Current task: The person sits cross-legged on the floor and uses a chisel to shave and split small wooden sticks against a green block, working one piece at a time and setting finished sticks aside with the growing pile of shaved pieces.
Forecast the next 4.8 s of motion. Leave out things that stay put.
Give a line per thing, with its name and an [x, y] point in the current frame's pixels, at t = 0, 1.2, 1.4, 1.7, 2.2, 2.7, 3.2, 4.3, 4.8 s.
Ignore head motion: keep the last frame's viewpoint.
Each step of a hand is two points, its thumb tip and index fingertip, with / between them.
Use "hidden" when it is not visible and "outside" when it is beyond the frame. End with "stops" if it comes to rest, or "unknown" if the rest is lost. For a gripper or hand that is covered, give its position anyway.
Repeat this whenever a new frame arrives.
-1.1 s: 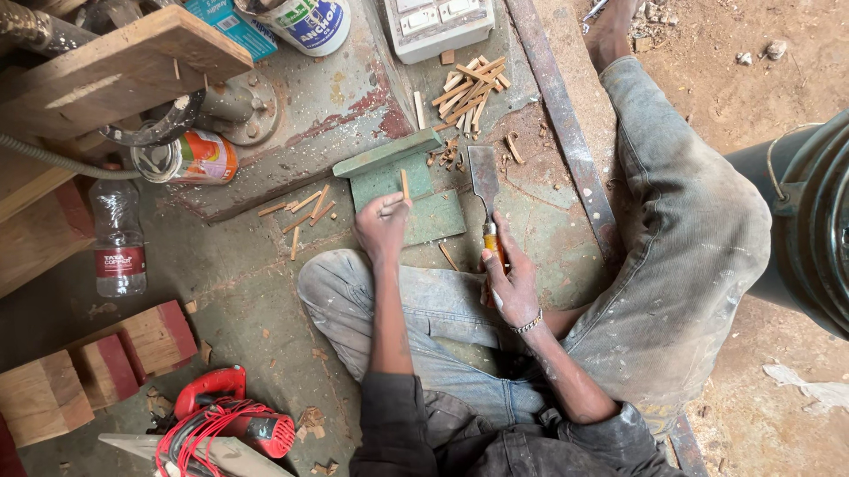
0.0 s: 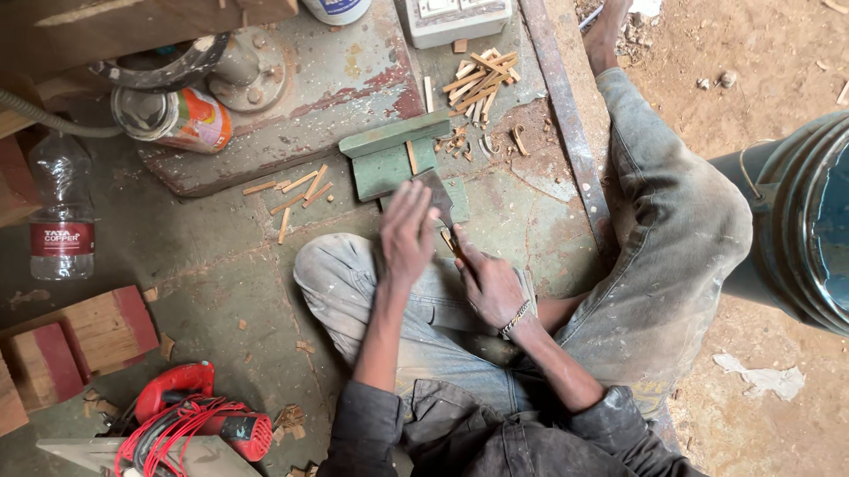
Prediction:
wide chisel with yellow handle: [447, 232] [448, 226] [448, 220] [438, 202] [433, 197] [433, 189] [449, 199] [449, 213] [439, 199]
left hand: [433, 208]/[425, 189] [439, 201]/[439, 179] [440, 192]/[438, 171] [437, 167]/[432, 149] [453, 174]/[438, 154] [448, 164]/[436, 145] [429, 191]/[427, 164] [446, 197]/[438, 174] [421, 168]/[417, 150]
right hand: [459, 265]/[456, 225] [460, 251]/[454, 215] [455, 245]/[450, 206] [437, 221]/[434, 189] [427, 213]/[438, 207] [426, 196]/[432, 198] [447, 209]/[450, 173] [451, 236]/[452, 212] [440, 211]/[441, 186]

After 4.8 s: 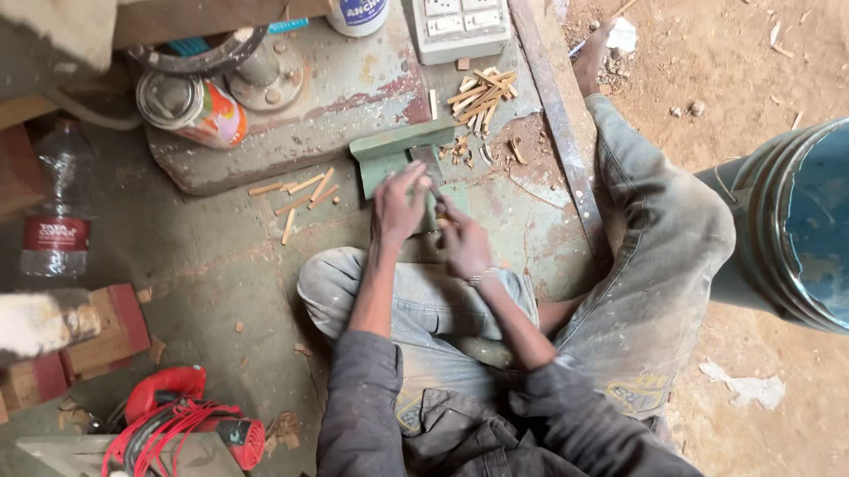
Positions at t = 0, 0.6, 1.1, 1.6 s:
wide chisel with yellow handle: [439, 208] [486, 229] [481, 230] [491, 226]
small wooden stick: [420, 166] [423, 178] [495, 255] [424, 254]
left hand: [422, 178]/[418, 162] [421, 180]/[418, 173] [469, 273]/[465, 253] [408, 278]/[400, 252]
right hand: [440, 220]/[441, 197] [492, 252]/[495, 220] [485, 255]/[491, 218] [494, 254]/[502, 219]

